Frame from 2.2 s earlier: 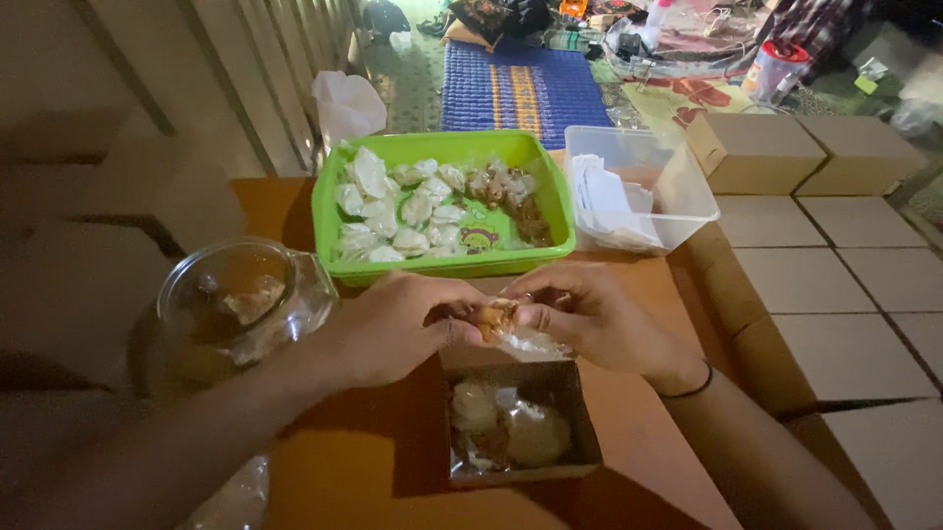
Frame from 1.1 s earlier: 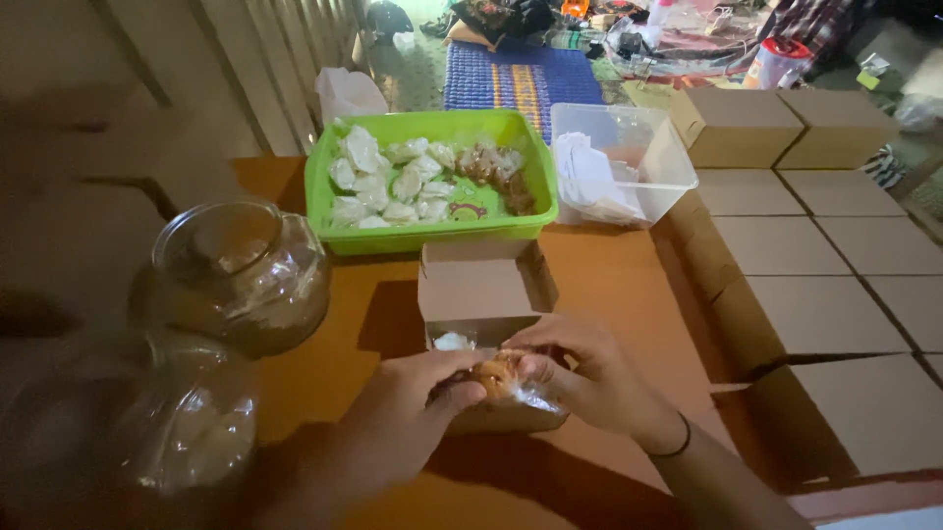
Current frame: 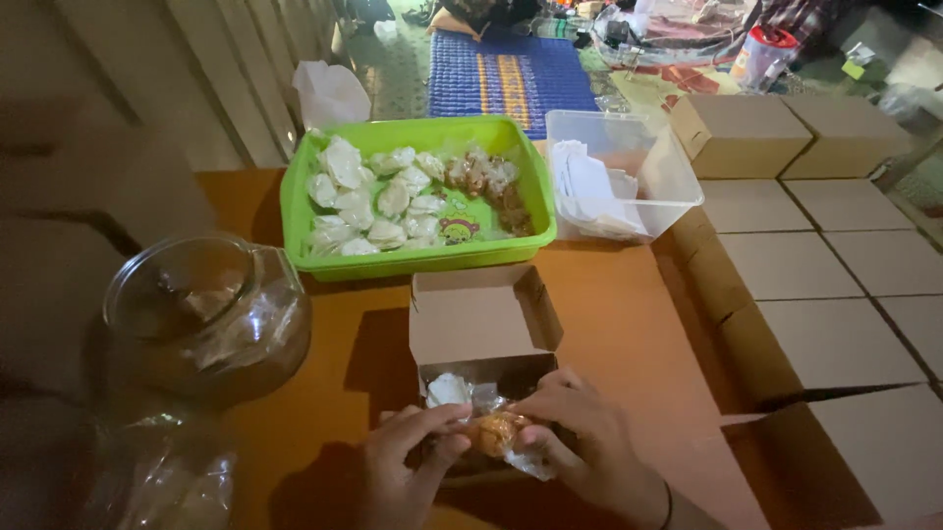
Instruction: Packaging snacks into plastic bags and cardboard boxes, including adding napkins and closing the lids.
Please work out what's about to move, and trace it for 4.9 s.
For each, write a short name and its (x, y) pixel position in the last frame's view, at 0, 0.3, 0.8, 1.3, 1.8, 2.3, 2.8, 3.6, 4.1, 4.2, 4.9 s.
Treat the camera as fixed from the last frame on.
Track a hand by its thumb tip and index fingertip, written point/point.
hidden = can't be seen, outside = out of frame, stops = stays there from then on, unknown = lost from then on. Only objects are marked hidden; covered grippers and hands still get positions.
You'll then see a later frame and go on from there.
plastic-wrapped brown snack: (497, 433) (496, 433) (498, 429) (496, 431) (504, 421) (515, 399) (513, 363) (514, 377) (509, 378) stops
left hand: (466, 433)/(471, 410) (470, 438)/(470, 421) (473, 438)/(473, 422) (474, 434)/(473, 431) (479, 425)/(478, 418) (487, 401)/(490, 404) (484, 366)/(476, 379) (487, 381)/(489, 387) (475, 389)/(485, 386) (457, 400)/(483, 388) (490, 374)/(486, 372)
right hand: (523, 435)/(510, 414) (523, 436)/(508, 408) (521, 430)/(513, 403) (523, 426)/(514, 405) (530, 416)/(523, 393) (545, 392)/(544, 367) (542, 359)/(538, 344) (531, 362)/(522, 355) (517, 396)/(507, 383) (515, 399)/(519, 392) (508, 384)/(501, 365)

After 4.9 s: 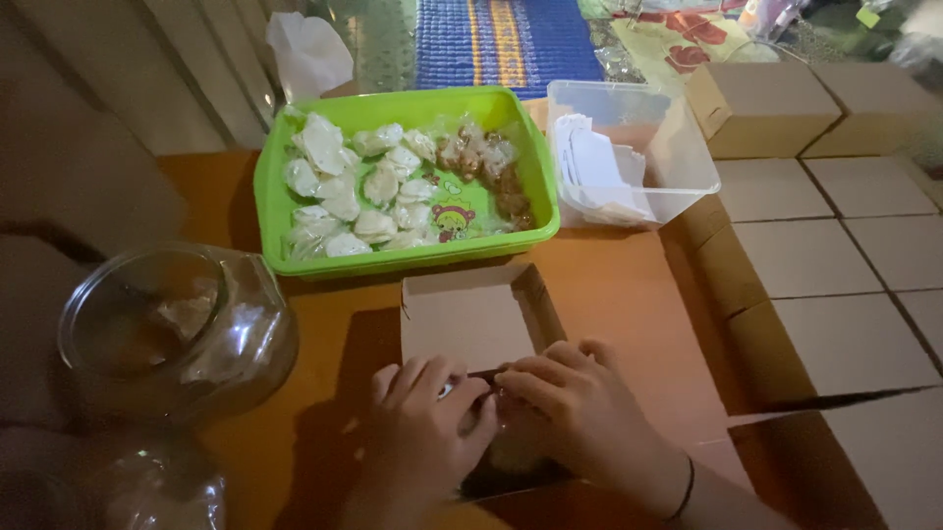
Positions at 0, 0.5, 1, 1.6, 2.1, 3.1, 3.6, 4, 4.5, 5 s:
left hand: (488, 397)/(483, 394) (478, 400)/(478, 392) (451, 433)/(462, 413) (436, 453)/(452, 433) (447, 449)/(459, 433) (456, 460)/(471, 450) (521, 440)/(516, 441) (561, 388)/(549, 401) (608, 294)/(589, 312) (628, 215)/(613, 235)
right hand: (508, 404)/(500, 384) (524, 405)/(517, 384) (576, 409)/(556, 395) (582, 413)/(559, 407) (562, 430)/(545, 413) (575, 438)/(554, 421) (633, 447)/(609, 442) (678, 428)/(657, 417) (689, 344)/(673, 334) (672, 259)/(656, 248)

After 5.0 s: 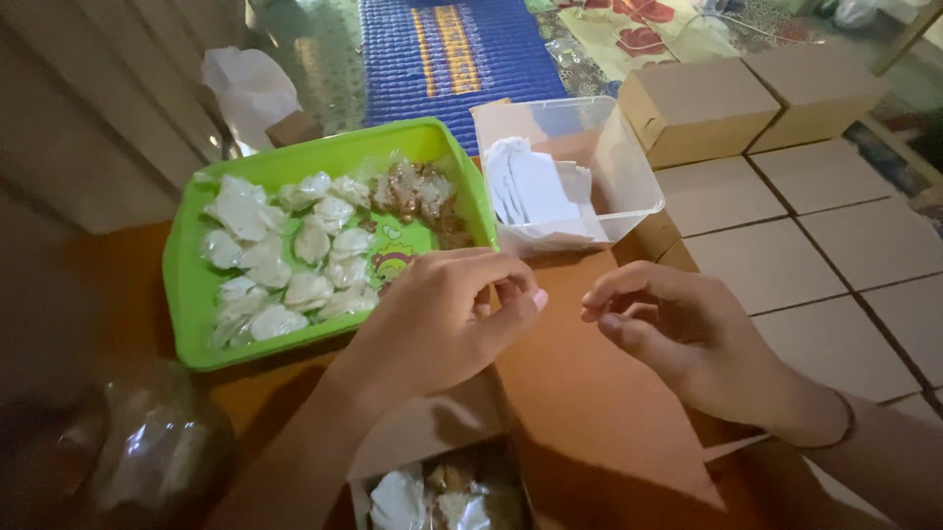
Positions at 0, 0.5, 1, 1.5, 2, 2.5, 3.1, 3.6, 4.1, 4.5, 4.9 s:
white paper napkin: (535, 191) (535, 191) (535, 191) (544, 181) (541, 183) (540, 188) (544, 182) (549, 196) (557, 164) (556, 159) (568, 162)
left hand: (539, 296)/(534, 309) (546, 238)/(543, 256) (529, 194)/(529, 213) (538, 194)/(531, 202) (533, 227)/(523, 227) (527, 229)/(523, 222) (534, 194)/(529, 195) (521, 171)/(529, 157) (526, 137)/(525, 122) (522, 119)/(510, 89) (533, 146)/(528, 133)
right hand: (606, 323)/(588, 310) (602, 256)/(588, 271) (595, 196)/(586, 193) (561, 192)/(568, 189) (545, 211)/(569, 199) (550, 191)/(559, 190) (559, 178)/(559, 184) (574, 178)/(563, 172) (610, 136)/(608, 124) (615, 135)/(607, 138) (631, 140)/(629, 124)

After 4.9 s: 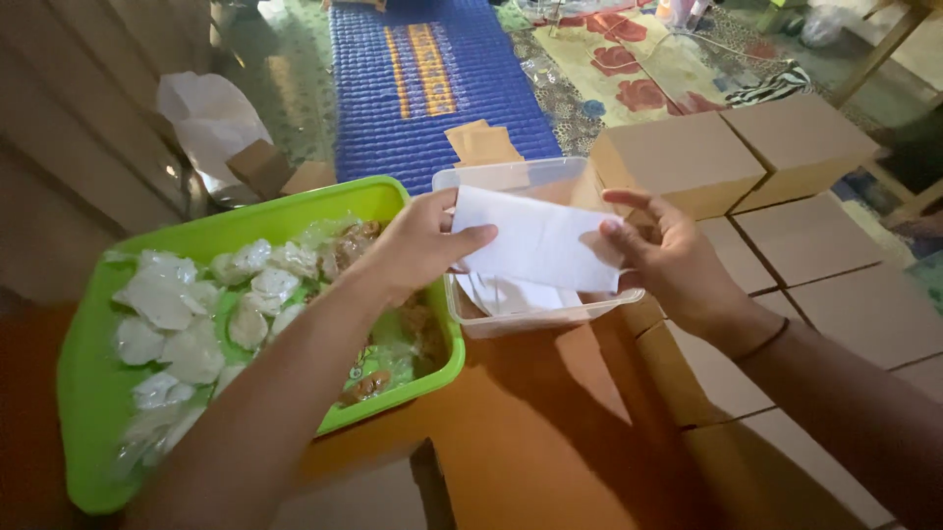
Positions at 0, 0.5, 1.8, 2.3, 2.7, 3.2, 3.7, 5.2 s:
white paper napkin: (536, 240) (545, 330) outside outside outside outside outside outside
left hand: (495, 228)/(489, 208) (466, 300)/(471, 288) outside outside outside outside outside outside
right hand: (606, 222)/(603, 198) (614, 290)/(607, 270) outside outside outside outside outside outside

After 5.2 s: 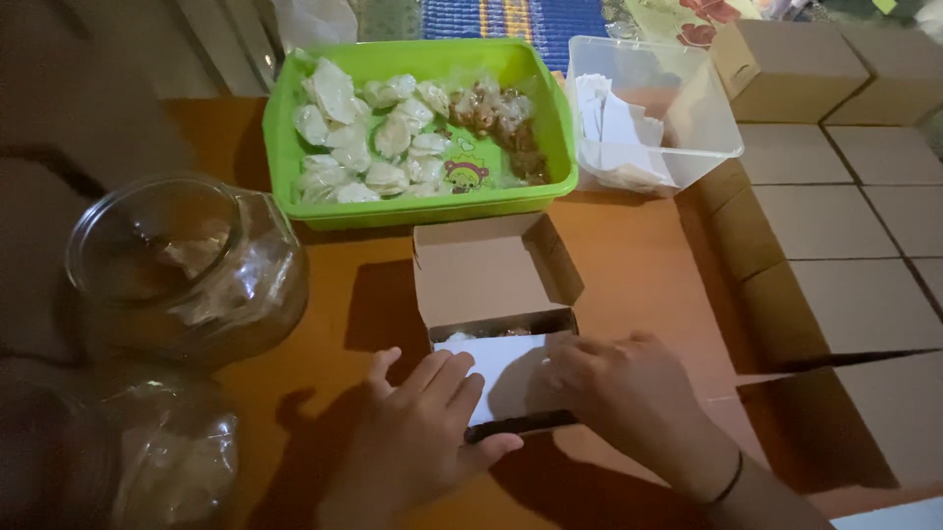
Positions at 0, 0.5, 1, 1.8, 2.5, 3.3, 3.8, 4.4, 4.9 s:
brown cardboard box with hinged lid: (497, 327) (497, 327) (497, 327) (497, 327) (501, 332) (491, 333) (498, 333) (494, 338) (498, 353)
white paper napkin: (501, 377) (497, 383) (529, 374) stops
left hand: (520, 436)/(470, 388) (522, 456)/(471, 397) (488, 430)/(467, 374) (450, 362)/(444, 346) (430, 340)/(426, 297) (410, 334)/(394, 307) (417, 332)/(408, 300) (401, 324)/(389, 285) (393, 346)/(405, 303)
right hand: (560, 369)/(572, 378) (540, 375)/(561, 376) (590, 306)/(578, 310) (597, 303)/(593, 280) (591, 303)/(580, 270) (583, 323)/(574, 277) (591, 330)/(580, 326) (591, 324)/(581, 265) (588, 342)/(576, 289)

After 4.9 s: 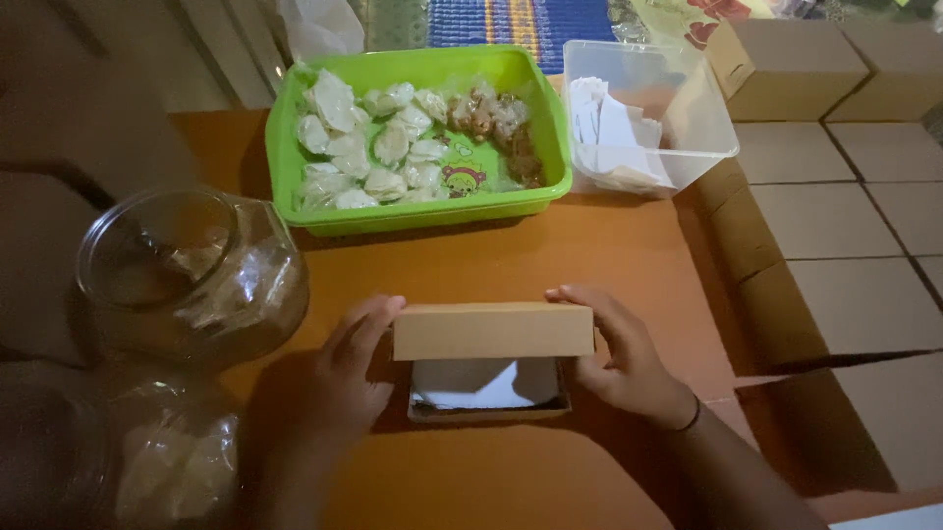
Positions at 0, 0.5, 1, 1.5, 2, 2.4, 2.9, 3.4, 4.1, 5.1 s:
brown cardboard box with hinged lid: (491, 356) (490, 360) (487, 362) (490, 363) (493, 364) (492, 363) (491, 361) (489, 355) (509, 378) (779, 346)
left hand: (385, 350)/(394, 307) (389, 364)/(412, 345) (377, 366)/(421, 341) (432, 394)/(441, 319) (402, 392)/(412, 294) (433, 372)/(423, 297) (447, 372)/(421, 299) (448, 368)/(410, 298) (478, 488)/(453, 361) (698, 447)/(650, 273)
right hand: (576, 345)/(562, 292) (570, 362)/(543, 328) (587, 380)/(545, 341) (553, 407)/(521, 320) (562, 410)/(529, 317) (544, 406)/(515, 319) (534, 395)/(517, 311) (548, 361)/(547, 293) (573, 368)/(562, 343) (861, 407)/(819, 304)

